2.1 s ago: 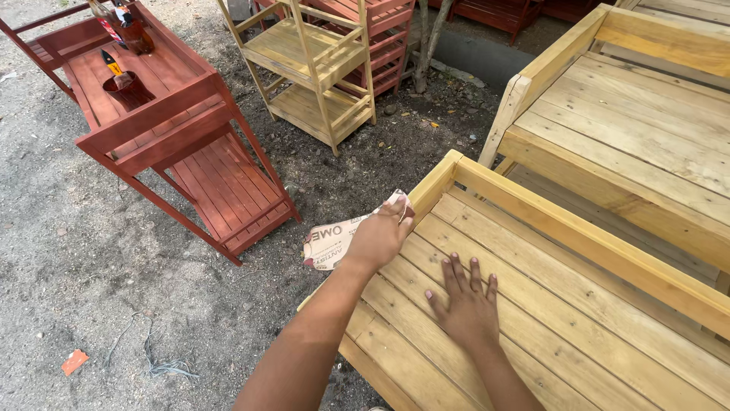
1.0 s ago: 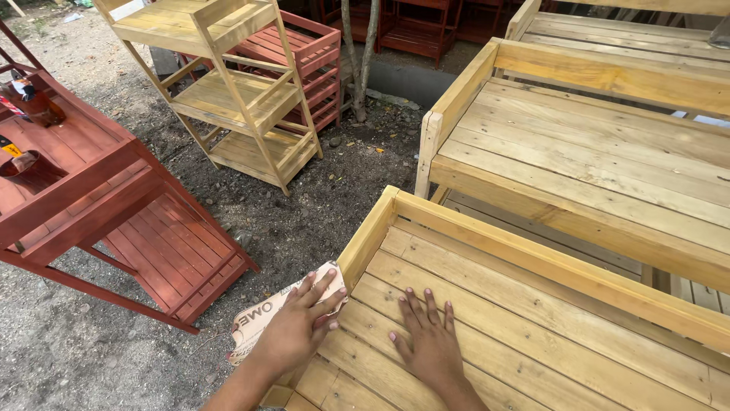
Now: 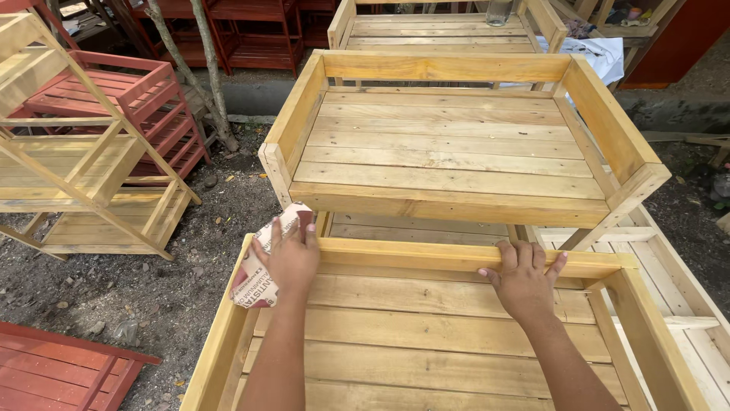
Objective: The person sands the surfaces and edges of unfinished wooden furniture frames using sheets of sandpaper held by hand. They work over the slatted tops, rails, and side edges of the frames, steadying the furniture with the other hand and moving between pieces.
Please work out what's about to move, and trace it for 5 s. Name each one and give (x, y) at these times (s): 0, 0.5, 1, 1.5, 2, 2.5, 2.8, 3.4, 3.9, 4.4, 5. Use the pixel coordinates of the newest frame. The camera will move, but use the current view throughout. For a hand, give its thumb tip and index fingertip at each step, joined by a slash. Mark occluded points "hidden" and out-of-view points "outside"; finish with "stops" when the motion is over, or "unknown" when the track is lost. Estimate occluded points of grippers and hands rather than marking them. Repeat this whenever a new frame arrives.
reddish-brown sandpaper sheet with printed backing: (267, 260) (430, 254) (350, 283) (285, 274) (353, 267) (361, 263) (369, 267) (369, 303) (392, 333) (351, 331) (335, 278)
left hand: (313, 224)/(307, 220) (478, 255)/(480, 234) (371, 268)/(350, 260) (299, 247)/(301, 249) (375, 252)/(349, 240) (387, 259)/(360, 251) (397, 262)/(361, 253) (405, 311)/(387, 320) (449, 368)/(425, 328) (350, 278)/(354, 282) (261, 246)/(279, 247)
right hand: (483, 268)/(503, 241) (520, 261)/(517, 246) (452, 255)/(469, 257) (429, 250)/(447, 256) (408, 242)/(414, 248) (409, 241)/(418, 250) (407, 242)/(415, 251) (406, 242)/(414, 246) (407, 242)/(415, 250) (407, 243)/(413, 246) (408, 241)/(419, 251)

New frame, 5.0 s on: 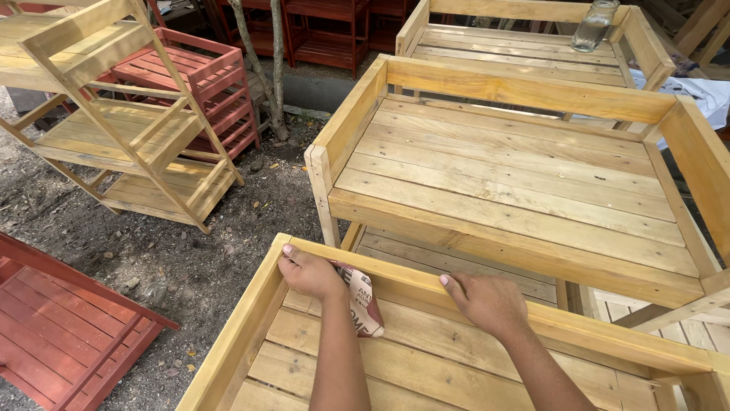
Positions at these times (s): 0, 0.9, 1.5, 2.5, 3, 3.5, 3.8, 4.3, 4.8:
reddish-brown sandpaper sheet with printed backing: (358, 299) (370, 303) (373, 284) (423, 307) (426, 304) (368, 289) (429, 294) (339, 275) (411, 299)
left hand: (289, 250)/(307, 253) (302, 255)/(321, 257) (308, 274)/(321, 257) (354, 284)/(364, 276) (364, 272)/(376, 270) (298, 260)/(312, 261) (464, 288)/(462, 294) (348, 274)/(343, 265) (441, 303)/(439, 294)
right hand: (445, 277)/(455, 289) (446, 276)/(459, 291) (446, 275)/(457, 287) (447, 278)/(457, 291) (446, 272)/(459, 292) (533, 294)/(540, 310) (533, 297)/(536, 311) stops

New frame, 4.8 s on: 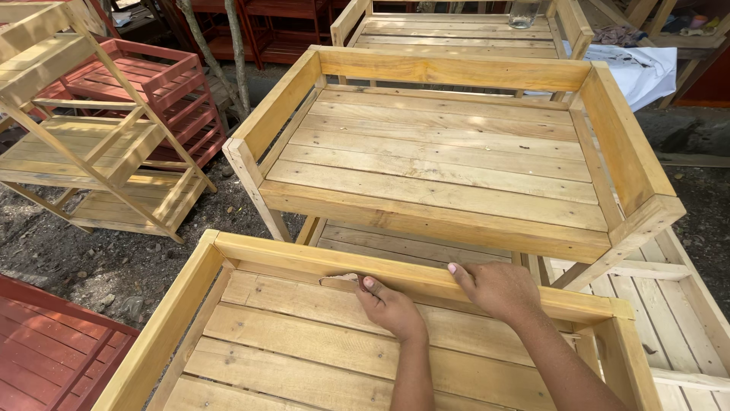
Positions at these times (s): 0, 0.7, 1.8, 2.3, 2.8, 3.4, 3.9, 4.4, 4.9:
reddish-brown sandpaper sheet with printed backing: (347, 281) (328, 292) hidden hidden hidden hidden hidden hidden hidden
left hand: (375, 282)/(376, 274) (365, 267)/(383, 276) (344, 286)/(333, 279) (381, 324)/(367, 297) (423, 346)/(412, 313) outside outside outside outside
right hand: (453, 267)/(467, 285) (454, 264)/(469, 284) (454, 266)/(463, 275) (461, 276)/(468, 274) (467, 317)/(472, 275) outside outside outside outside

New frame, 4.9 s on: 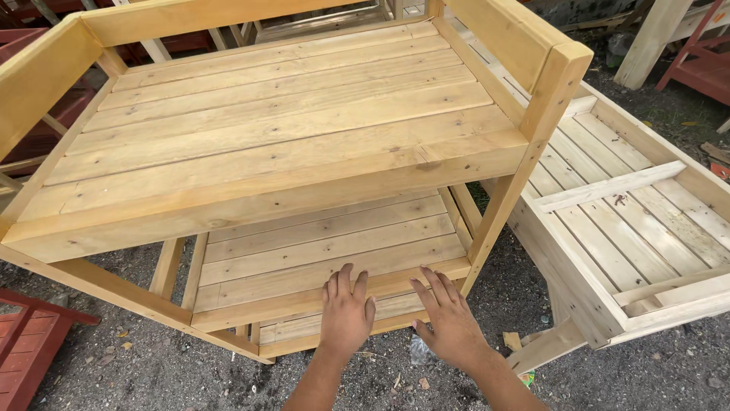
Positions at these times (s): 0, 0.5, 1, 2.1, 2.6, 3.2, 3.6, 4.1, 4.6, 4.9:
reddish-brown sandpaper sheet with printed backing: hidden hidden (335, 137) hidden hidden (368, 201) (356, 234) (376, 224) (200, 81) (316, 22)
left hand: (372, 300)/(363, 272) (365, 237)/(359, 221) (356, 191)/(349, 170) (362, 166)/(344, 144) (357, 161)/(341, 137) (371, 214)/(370, 208) (346, 233)/(339, 236) (347, 288)/(328, 282) (333, 157)/(386, 145) (391, 84)/(414, 103)
right hand: (415, 324)/(411, 275) (392, 285)/(394, 252) (368, 242)/(375, 215) (370, 242)/(378, 227) (369, 241)/(378, 227) (379, 231)/(393, 206) (386, 244)/(383, 237) (393, 285)/(391, 272) (310, 99)/(320, 66) (359, 49)/outside

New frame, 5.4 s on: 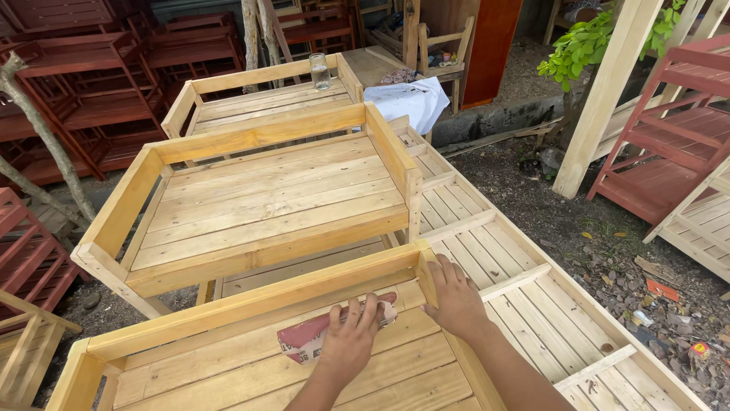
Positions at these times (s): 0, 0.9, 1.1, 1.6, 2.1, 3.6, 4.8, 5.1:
reddish-brown sandpaper sheet with printed backing: (331, 329) (302, 296) (358, 283) (358, 283) (363, 276) (359, 262) (254, 311) (266, 314)
left hand: (367, 332)/(375, 303) (339, 298)/(353, 279) (380, 286)/(389, 265) (378, 286)/(382, 272) (392, 277)/(405, 263) (391, 266)/(405, 253) (292, 318)/(303, 306) (294, 312)/(299, 301)
right hand: (424, 307)/(432, 260) (446, 299)/(435, 252) (443, 298)/(433, 251) (442, 298)/(434, 251) (443, 297)/(433, 251) (442, 292)/(432, 246) (445, 299)/(436, 249) (449, 302)/(437, 250)

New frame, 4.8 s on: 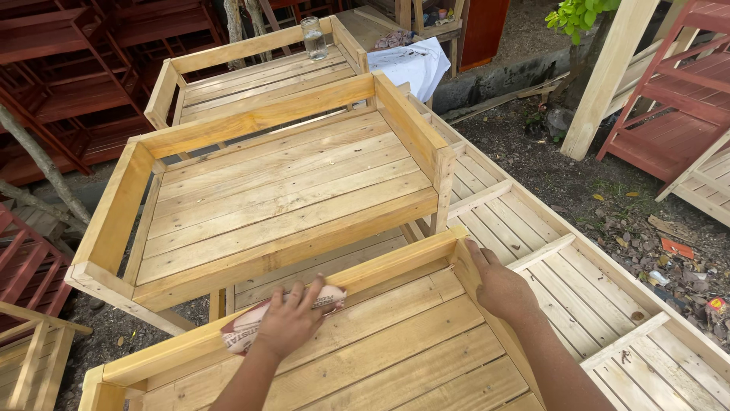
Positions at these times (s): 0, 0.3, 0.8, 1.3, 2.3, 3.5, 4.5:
reddish-brown sandpaper sheet with printed backing: (277, 316) (291, 318) (317, 305) (304, 304) (249, 324) outside outside
left hand: (320, 321)/(329, 306) (321, 313)/(324, 300) (352, 301)/(355, 285) (341, 304)/(352, 284) (299, 327)/(314, 307) (278, 402)/(275, 379) outside/(156, 408)
right hand: (488, 290)/(473, 236) (492, 294)/(474, 237) (418, 287)/(395, 247) (418, 286)/(394, 244) (424, 292)/(389, 254) (395, 294)/(390, 249) outside/(215, 378)

